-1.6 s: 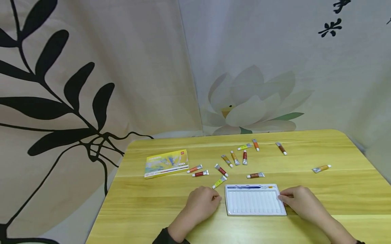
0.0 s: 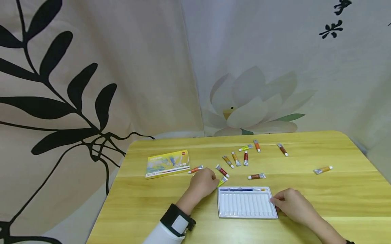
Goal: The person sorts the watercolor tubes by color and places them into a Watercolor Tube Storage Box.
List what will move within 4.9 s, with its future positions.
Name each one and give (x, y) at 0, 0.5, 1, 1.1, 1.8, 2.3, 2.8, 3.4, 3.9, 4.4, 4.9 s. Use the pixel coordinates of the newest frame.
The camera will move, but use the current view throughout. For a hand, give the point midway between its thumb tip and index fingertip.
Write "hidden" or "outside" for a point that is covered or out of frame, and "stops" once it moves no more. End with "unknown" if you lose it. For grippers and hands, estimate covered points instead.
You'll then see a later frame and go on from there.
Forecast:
lemon yellow paint tube: (222, 182) (221, 180) (217, 174) (217, 175) hidden hidden (223, 198) stops
left hand: (215, 183) (216, 183) (212, 180) (213, 181) (217, 201) (219, 200) (222, 205) stops
right hand: (269, 203) (269, 203) (269, 202) (269, 202) (269, 202) (269, 202) (268, 202) (268, 201) (268, 201) (268, 202) (262, 172)

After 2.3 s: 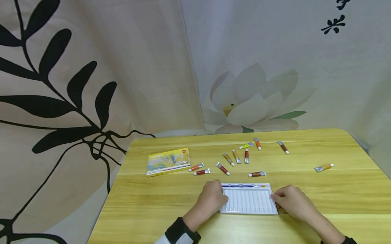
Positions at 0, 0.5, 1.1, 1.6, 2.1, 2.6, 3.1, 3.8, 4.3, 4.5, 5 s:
lemon yellow paint tube: (246, 146) (246, 146) (246, 146) (246, 146) (246, 146) (246, 146) (245, 146) (247, 144) (237, 162) (233, 174) (230, 190)
left hand: (220, 198) (222, 203) (221, 202) (221, 202) (222, 203) (222, 203) (222, 203) (222, 191) (226, 173) (227, 176) (231, 185)
right hand: (269, 199) (269, 200) (268, 199) (269, 199) (268, 199) (262, 169) (248, 147) (249, 147) (240, 159) (238, 169) (234, 180)

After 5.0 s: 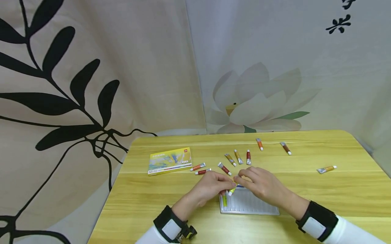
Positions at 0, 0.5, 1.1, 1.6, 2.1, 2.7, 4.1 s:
lemon yellow paint tube: (232, 190) (226, 198) (227, 195) (229, 195) (230, 201) stops
left hand: (233, 185) (222, 199) (224, 197) (227, 196) (227, 196) (227, 203) (220, 194)
right hand: (237, 180) (262, 186) (272, 201) stops

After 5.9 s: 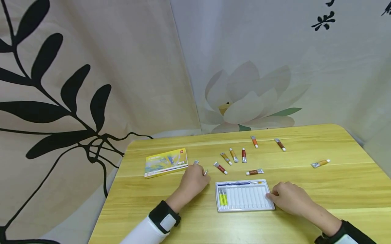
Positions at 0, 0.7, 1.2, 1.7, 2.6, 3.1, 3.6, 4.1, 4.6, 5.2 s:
red paint tube: (205, 174) (226, 199) stops
left hand: (202, 180) (225, 194) (226, 195) (226, 196) (225, 197) (226, 202) (226, 201) (227, 199) (222, 177) (220, 171)

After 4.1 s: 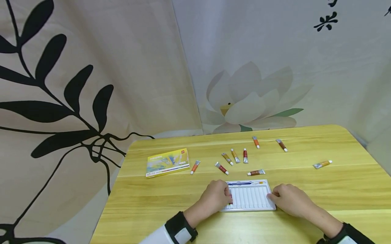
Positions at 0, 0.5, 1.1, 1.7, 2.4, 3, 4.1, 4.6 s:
crimson paint tube: (222, 168) (222, 168) (225, 171) (223, 169) hidden hidden (234, 197) (234, 197)
left hand: (228, 200) (223, 177) (221, 172) (216, 172) (228, 194) (229, 202) (231, 199) (233, 202)

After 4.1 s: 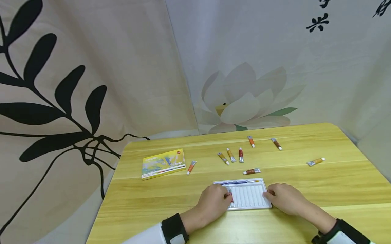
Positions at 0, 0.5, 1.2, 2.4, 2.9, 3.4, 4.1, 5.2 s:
dark red paint tube: (241, 155) (241, 155) (241, 155) (241, 155) (242, 155) (243, 150) (242, 149) (231, 200)
left hand: (227, 199) (230, 202) (230, 202) (233, 167) (240, 153) (242, 155) (240, 153) (231, 198)

